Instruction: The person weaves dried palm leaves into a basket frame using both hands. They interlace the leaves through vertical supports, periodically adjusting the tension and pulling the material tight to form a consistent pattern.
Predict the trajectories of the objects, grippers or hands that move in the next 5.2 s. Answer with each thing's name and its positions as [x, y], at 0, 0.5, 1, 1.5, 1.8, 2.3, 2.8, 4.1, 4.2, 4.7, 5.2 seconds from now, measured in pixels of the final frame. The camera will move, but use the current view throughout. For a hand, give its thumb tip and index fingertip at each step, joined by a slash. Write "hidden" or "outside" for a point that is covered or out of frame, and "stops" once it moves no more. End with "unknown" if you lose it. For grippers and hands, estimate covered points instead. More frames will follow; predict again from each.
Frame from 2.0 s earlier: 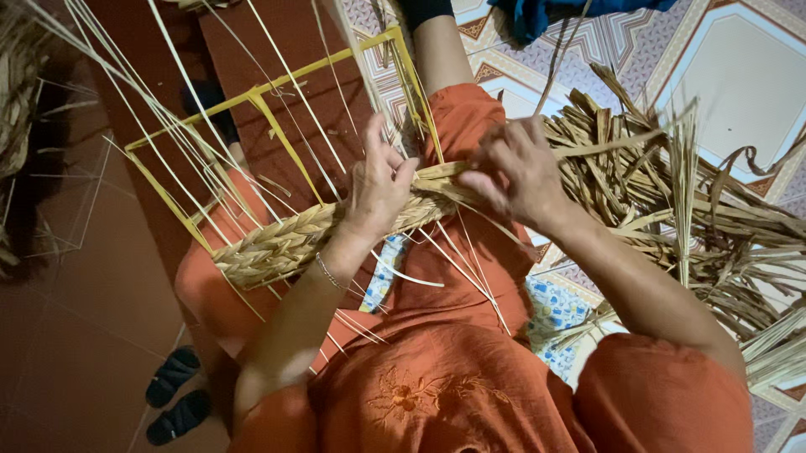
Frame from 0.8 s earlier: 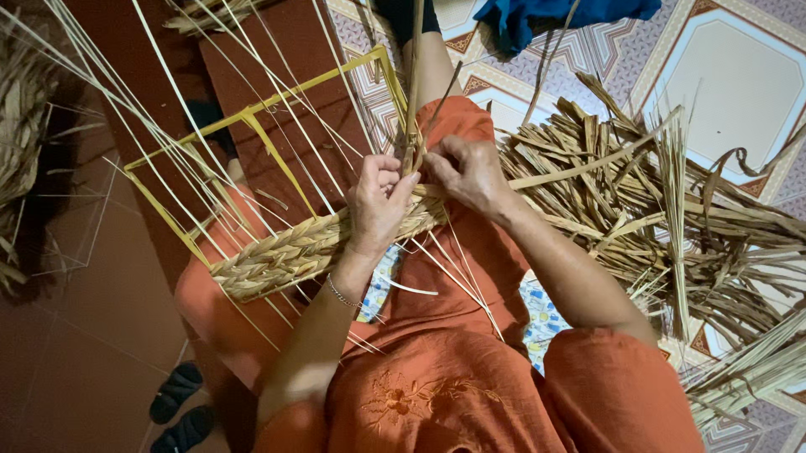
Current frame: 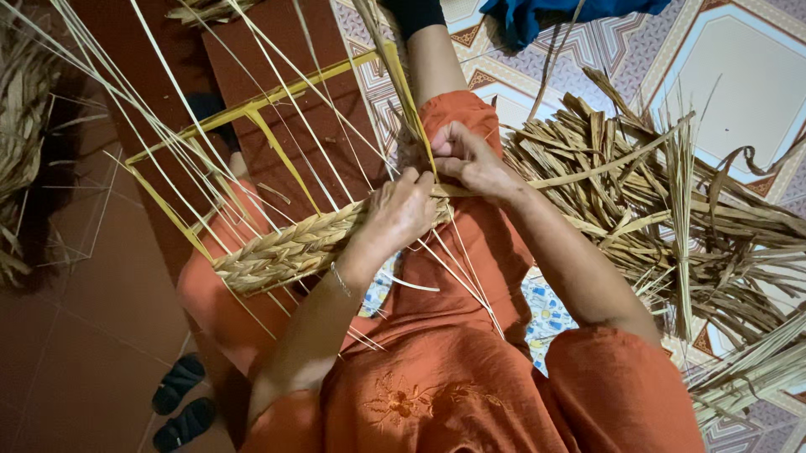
yellow basket frame with partly woven palm leaves: [300, 181] [301, 179] [304, 179] [302, 179] [300, 177] [313, 176] [305, 178] [303, 195] [306, 196] [321, 200] [325, 193]
left hand: [418, 200]/[425, 183] [387, 229]/[400, 214] [359, 257]/[367, 246] [380, 252]/[389, 244] [415, 192]/[422, 178] [438, 184]/[437, 161] [432, 181]/[436, 173] [418, 162]/[413, 142] [416, 163]/[414, 140] [422, 194]/[419, 179] [402, 199]/[400, 193]
right hand: [437, 166]/[440, 152] [469, 156]/[468, 138] [499, 114]/[484, 131] [533, 104]/[513, 116] [489, 138]/[481, 122] [478, 166]/[478, 161] [468, 213]/[463, 208] [437, 156]/[425, 159] [436, 162]/[425, 161] [444, 169]/[447, 159] [460, 167]/[451, 172]

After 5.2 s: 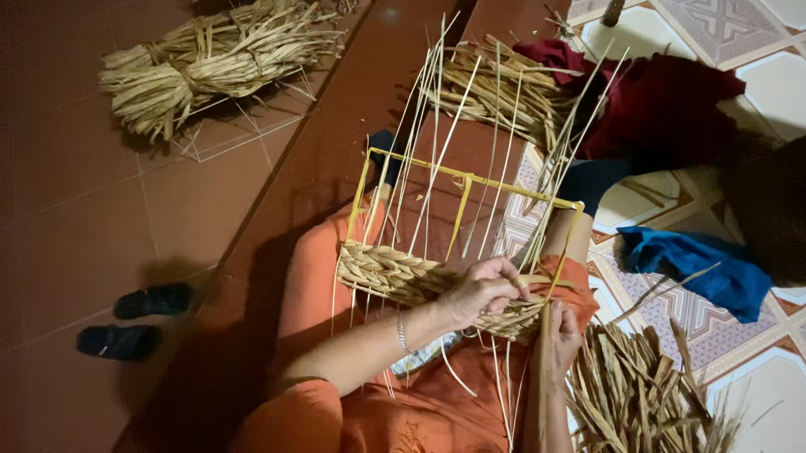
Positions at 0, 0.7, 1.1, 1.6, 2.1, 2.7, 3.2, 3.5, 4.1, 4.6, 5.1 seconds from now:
yellow basket frame with partly woven palm leaves: [451, 247] [460, 247] [454, 249] [452, 255] [469, 214] [464, 219] [470, 216] [471, 218] [469, 218] [475, 218] [485, 218]
left hand: [518, 296]/[518, 290] [472, 278]/[476, 276] [474, 276]/[483, 271] [483, 275]/[492, 273] [482, 281]/[491, 274] [521, 274]/[521, 278] [528, 263]/[533, 260] [535, 262]/[536, 267] [506, 277]/[508, 253] [499, 281]/[503, 280] [481, 247]/[475, 242]
right hand: [556, 307]/[544, 305] [555, 313]/[553, 300] [555, 304]/[546, 301] [551, 306]/[540, 298] [557, 303]/[572, 278] [551, 286]/[551, 280] [548, 285]/[552, 270] [548, 284]/[554, 268] [538, 290]/[545, 278] [549, 270]/[576, 254] [640, 323]/[644, 323]

